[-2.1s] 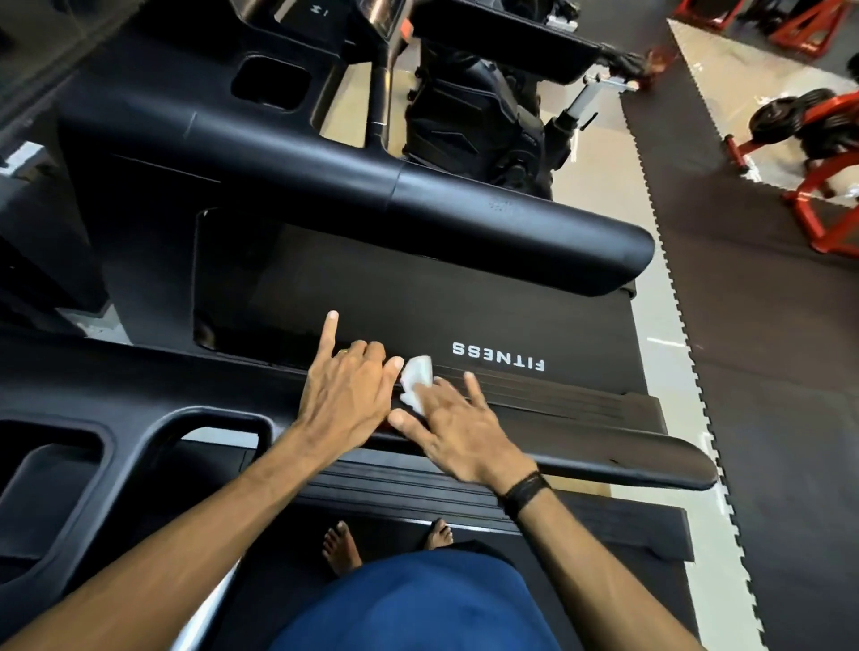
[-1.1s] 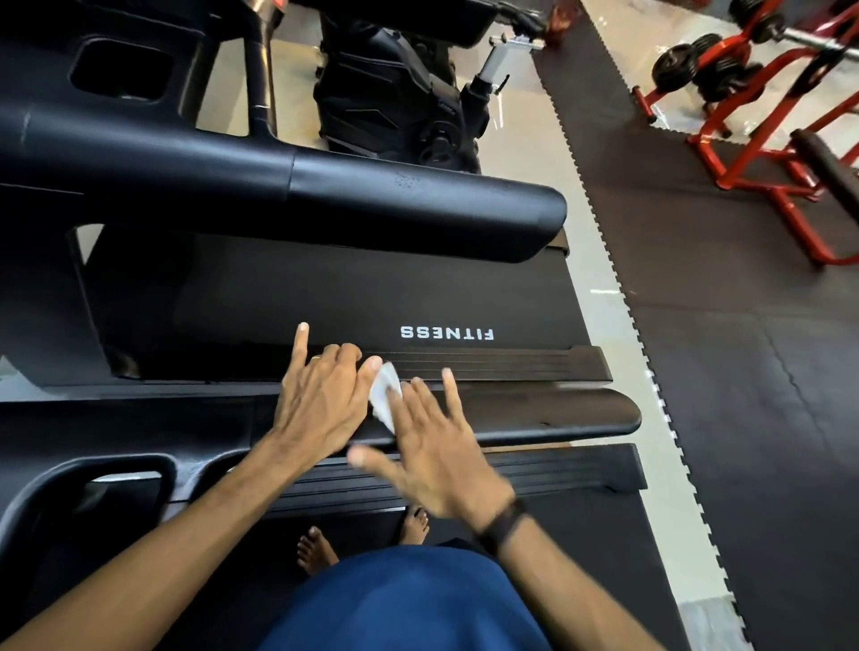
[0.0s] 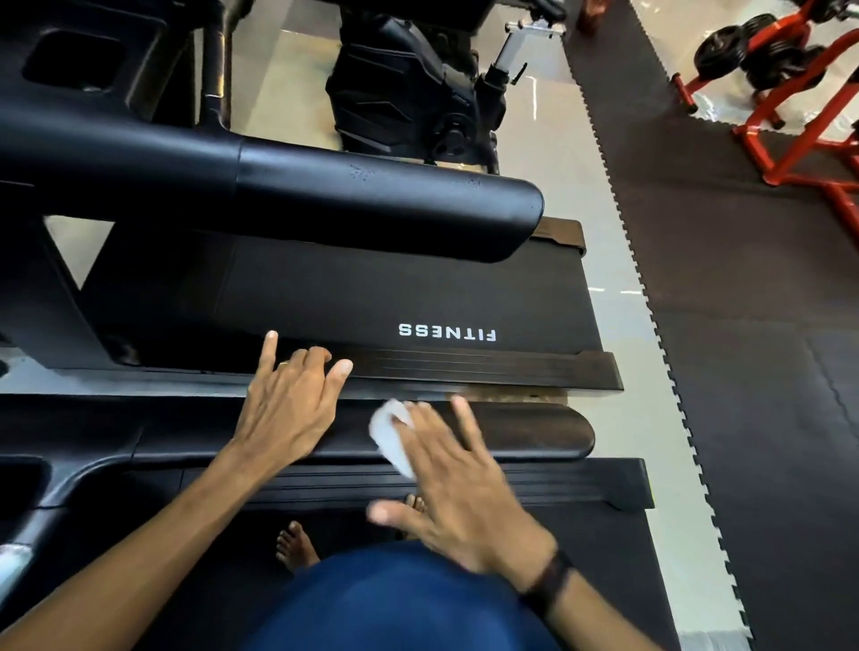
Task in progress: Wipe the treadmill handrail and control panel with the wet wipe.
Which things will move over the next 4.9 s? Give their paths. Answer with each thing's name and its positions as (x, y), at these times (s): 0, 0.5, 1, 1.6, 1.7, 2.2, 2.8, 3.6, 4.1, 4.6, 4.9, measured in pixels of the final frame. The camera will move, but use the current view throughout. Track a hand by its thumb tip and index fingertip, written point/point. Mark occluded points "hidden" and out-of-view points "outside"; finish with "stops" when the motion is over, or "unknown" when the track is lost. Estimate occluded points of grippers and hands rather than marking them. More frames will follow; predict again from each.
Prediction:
white wet wipe: (391, 435) (478, 448) (462, 422) (454, 442) (531, 446) (387, 429) (404, 449) (417, 386) (400, 439) (282, 419) (363, 462)
left hand: (343, 361)/(320, 364) (399, 362)/(366, 362) (401, 362)/(364, 366) (397, 362)/(372, 365) (375, 360)/(355, 365) (269, 359)/(250, 366) (247, 366)/(233, 370) (197, 356)/(211, 364) (168, 353)/(195, 365) (201, 377)/(212, 375) (314, 435)/(281, 401)
right hand: (396, 493)/(428, 422) (475, 511)/(477, 425) (467, 493)/(482, 419) (462, 508)/(475, 428) (521, 501)/(530, 424) (383, 499)/(414, 425) (390, 505)/(436, 422) (366, 401)/(408, 400) (399, 501)/(405, 419) (268, 499)/(289, 403) (394, 498)/(345, 438)

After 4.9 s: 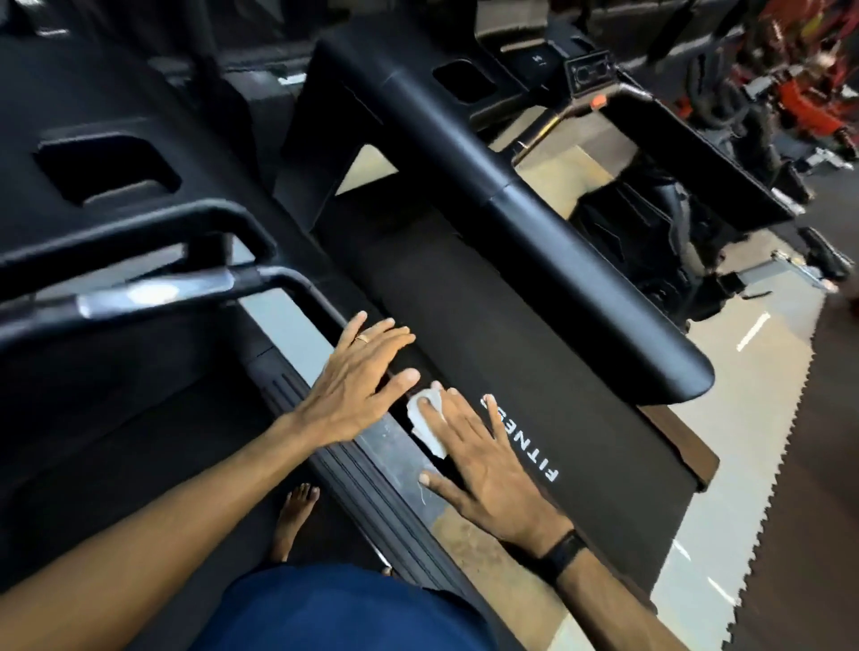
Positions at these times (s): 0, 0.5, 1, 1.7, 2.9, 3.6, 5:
white wet wipe: (425, 420) (557, 569) (608, 600) (564, 608) (539, 621) (490, 546) (576, 601)
left hand: (415, 371)/(410, 336) (493, 531)/(481, 465) outside/(478, 599) outside/(411, 641) (436, 604)/(403, 598) (445, 597)/(424, 588) outside
right hand: (421, 466)/(429, 393) (568, 619)/(550, 541) (614, 650)/(593, 581) (574, 607)/(543, 582) outside/(548, 584) (484, 555)/(498, 518) (615, 633)/(596, 592)

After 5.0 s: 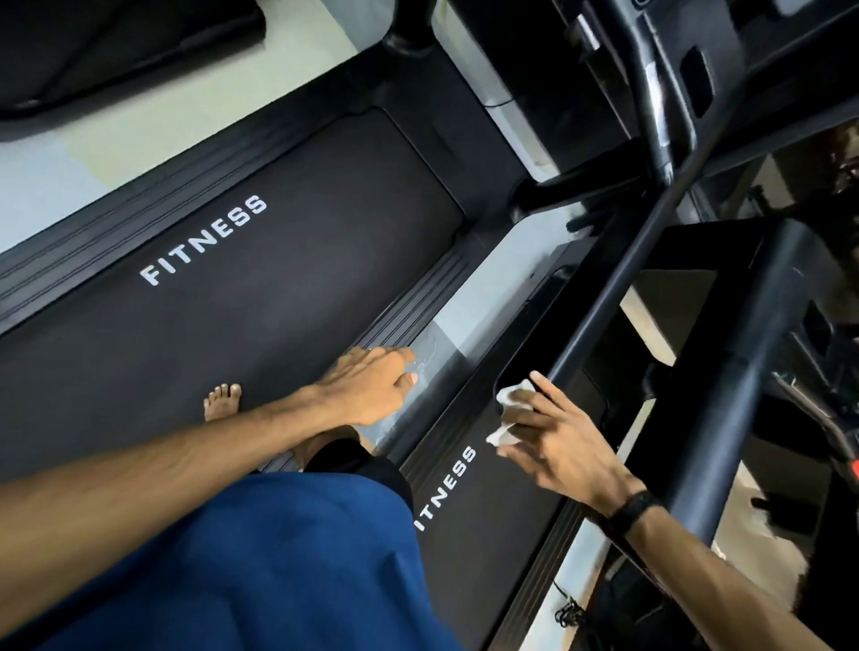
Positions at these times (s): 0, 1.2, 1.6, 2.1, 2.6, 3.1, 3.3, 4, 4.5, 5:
white wet wipe: (511, 409) (522, 377) (508, 363) (546, 340) (584, 272) (604, 240) (576, 283) (613, 210) (574, 247) (584, 233)
left hand: (409, 371)/(402, 363) (400, 348)/(388, 355) (461, 345)/(447, 348) (505, 306)/(505, 312) (512, 280)/(505, 293) (526, 257)/(518, 263) (520, 264)/(520, 270) (524, 263)/(524, 274) (495, 263)/(498, 272) (487, 271)/(495, 276)
right hand: (499, 443)/(510, 435) (497, 403)/(503, 373) (504, 367)/(500, 366) (579, 322)/(561, 335) (599, 256)/(598, 283) (604, 222)/(607, 257) (591, 263)/(592, 285) (599, 218)/(599, 225) (568, 251)/(577, 252) (576, 242)/(583, 235)

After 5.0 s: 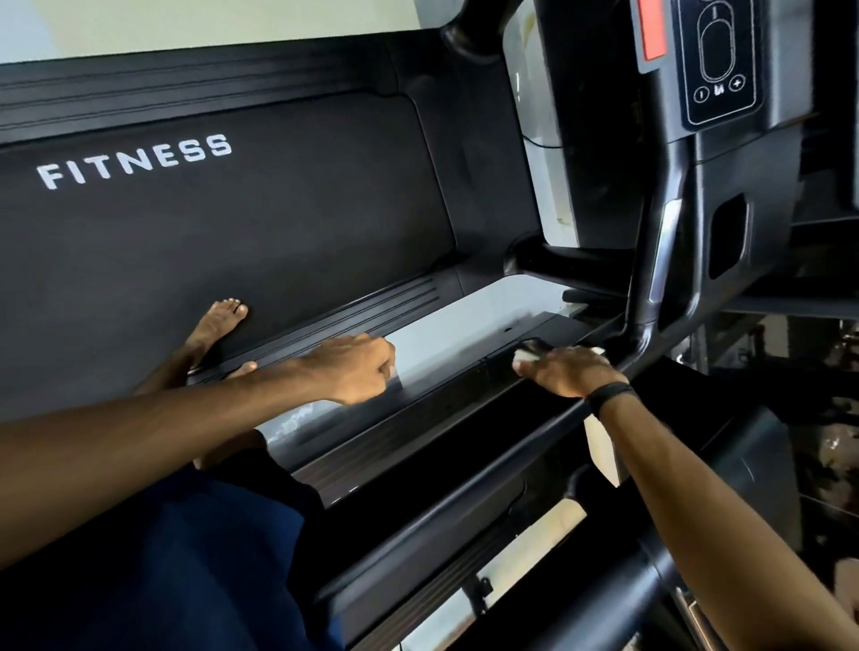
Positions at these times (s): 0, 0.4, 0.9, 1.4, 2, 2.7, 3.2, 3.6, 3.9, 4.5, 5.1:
white wet wipe: (528, 357) (507, 373) (502, 387) (487, 418) (370, 512) (480, 404) (432, 436) (419, 453) (232, 276) outside outside
left hand: (375, 368)/(386, 376) (379, 384)/(391, 388) (386, 414)/(390, 414) (433, 531)/(417, 466) (386, 576)/(364, 479) (375, 596)/(369, 431) (346, 517)/(338, 358) (298, 482)/(314, 314) (164, 253)/(145, 68) outside outside
right hand: (510, 368)/(530, 355) (485, 390)/(504, 380) (486, 411)/(499, 410) (467, 428)/(483, 434) (379, 534)/(380, 527) (453, 414)/(480, 418) (449, 451)/(437, 440) (443, 450)/(443, 451) (232, 267)/(219, 282) outside outside

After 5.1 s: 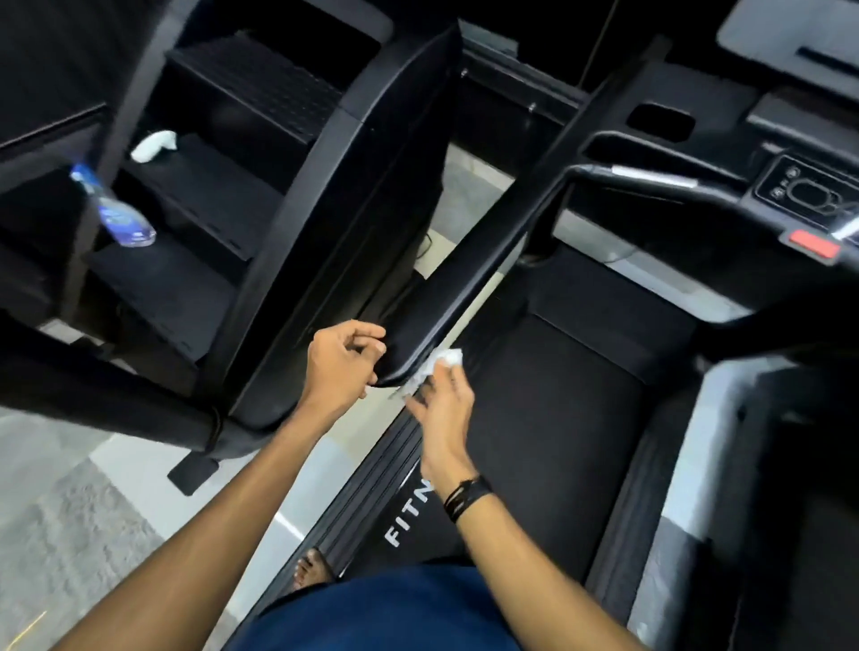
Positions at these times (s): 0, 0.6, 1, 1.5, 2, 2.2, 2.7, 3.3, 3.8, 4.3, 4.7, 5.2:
white wet wipe: (435, 368) (404, 380) (353, 378) (355, 382) (447, 369) (448, 368) (459, 347) (481, 314) (500, 283) (520, 278) (526, 268) (527, 256)
left hand: (375, 345)/(381, 338) (372, 365)/(382, 342) (399, 356)/(389, 333) (409, 347)/(398, 320) (425, 350)/(416, 299) (421, 354)/(422, 295) (416, 351)/(416, 285) (421, 347)/(403, 301) (421, 328)/(406, 298) (419, 325)/(443, 256) (489, 241)/(457, 245) (483, 235)/(458, 244)
right hand: (425, 365)/(417, 362) (448, 364)/(392, 349) (445, 372)/(390, 353) (451, 358)/(404, 360) (458, 341)/(417, 347) (456, 349)/(426, 349) (459, 332)/(440, 330) (472, 303)/(452, 308) (494, 274)/(471, 283) (518, 244)/(468, 268) (537, 239)/(495, 253) (529, 233)/(497, 256)

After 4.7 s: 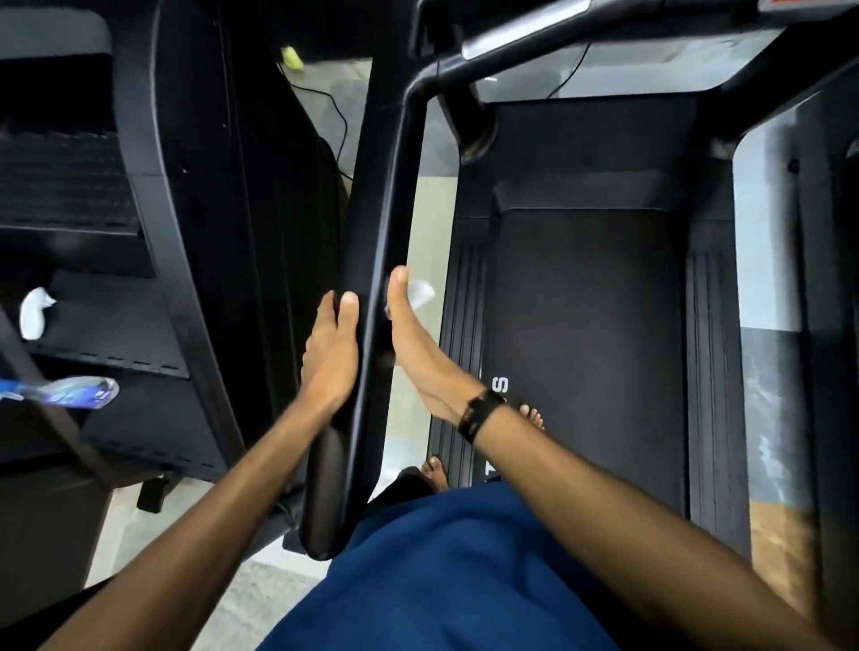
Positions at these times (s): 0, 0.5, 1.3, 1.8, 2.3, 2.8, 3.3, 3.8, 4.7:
white wet wipe: (419, 293) (414, 269) (407, 252) (380, 192) (383, 226) (411, 261) (418, 296) (411, 284) (410, 255)
left hand: (354, 287)/(337, 289) (345, 280)/(337, 285) (361, 191)/(351, 220) (368, 211)/(357, 230) (373, 199)/(359, 225) (361, 188)/(357, 221) (356, 188)/(351, 215) (359, 193)/(351, 214) (393, 183)/(374, 159)
right hand: (400, 267)/(378, 282) (388, 259)/(386, 277) (399, 242)/(375, 257) (383, 199)/(369, 193) (392, 230)/(378, 210) (392, 263)/(396, 245) (392, 252)/(389, 257) (414, 221)/(377, 250) (391, 236)/(399, 223)

